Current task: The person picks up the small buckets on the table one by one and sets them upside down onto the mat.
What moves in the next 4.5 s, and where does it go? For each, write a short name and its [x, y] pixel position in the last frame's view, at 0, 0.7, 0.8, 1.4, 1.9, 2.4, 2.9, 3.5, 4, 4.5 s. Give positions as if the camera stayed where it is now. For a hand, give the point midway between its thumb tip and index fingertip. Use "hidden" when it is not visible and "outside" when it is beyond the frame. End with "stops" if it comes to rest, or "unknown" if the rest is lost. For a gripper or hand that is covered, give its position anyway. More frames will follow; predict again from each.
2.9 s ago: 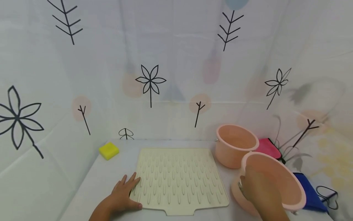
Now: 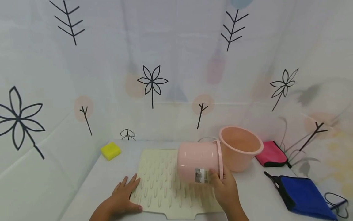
small pink plastic bucket: [200, 162] [195, 165] [194, 165] [192, 168] [190, 169] [189, 171] [186, 171] [178, 167] [169, 162] [157, 159]
right hand: [218, 165] [212, 169] [212, 169] [211, 170] [211, 173] [208, 175] [214, 173] [218, 187] [223, 197] unknown

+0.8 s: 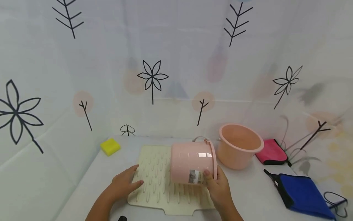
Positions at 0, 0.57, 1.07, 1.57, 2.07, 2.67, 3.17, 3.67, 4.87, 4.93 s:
small pink plastic bucket: [194, 163] [191, 165] [189, 167] [188, 168] [186, 168] [177, 164] [168, 159] [156, 156] [144, 161] [145, 163]
left hand: [146, 175] [169, 164] [174, 167] [176, 169] [174, 168] [166, 164] [158, 161] [146, 157] [143, 152] [145, 155]
right hand: [211, 166] [210, 168] [210, 170] [207, 172] [213, 171] [217, 184] [221, 194] unknown

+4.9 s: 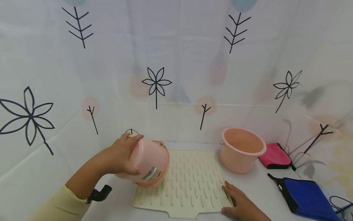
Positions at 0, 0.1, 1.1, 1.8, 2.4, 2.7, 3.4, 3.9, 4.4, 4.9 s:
small pink plastic bucket: [148, 163] [149, 165] [160, 170] stops
left hand: [147, 154] [149, 157] [178, 159] [182, 153] [179, 143] [154, 134] [138, 162] [146, 181] [147, 189] [148, 190]

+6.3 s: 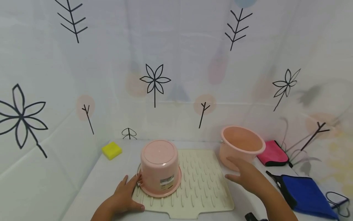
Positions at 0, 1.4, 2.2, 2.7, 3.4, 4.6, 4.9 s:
small pink plastic bucket: [242, 148] [241, 147] [240, 147] [243, 148] [238, 147] [222, 154] [220, 158]
right hand: [230, 168] [226, 148] [226, 154] [227, 152] [231, 155] [237, 165] [238, 168]

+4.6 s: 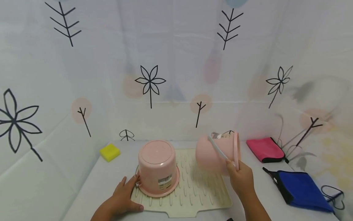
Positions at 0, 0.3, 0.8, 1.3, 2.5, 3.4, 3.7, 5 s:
small pink plastic bucket: [218, 152] [217, 156] [214, 161] [213, 163] [213, 163] [218, 163] [218, 164] [215, 163]
right hand: [233, 163] [234, 165] [234, 168] [235, 168] [234, 167] [240, 168] [240, 168] [243, 168]

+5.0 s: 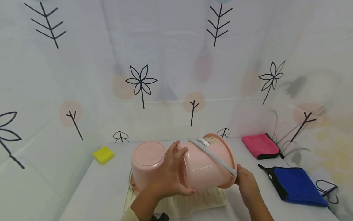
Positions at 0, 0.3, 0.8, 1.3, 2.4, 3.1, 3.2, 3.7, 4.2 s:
small pink plastic bucket: [208, 162] [208, 159] [205, 153] [200, 150] [197, 162] [195, 161] [195, 160] [194, 160] [196, 162]
left hand: [197, 171] [196, 167] [197, 159] [197, 152] [207, 159] [211, 150] [210, 148] [207, 145] [212, 149]
right hand: [237, 166] [223, 185] [221, 195] stops

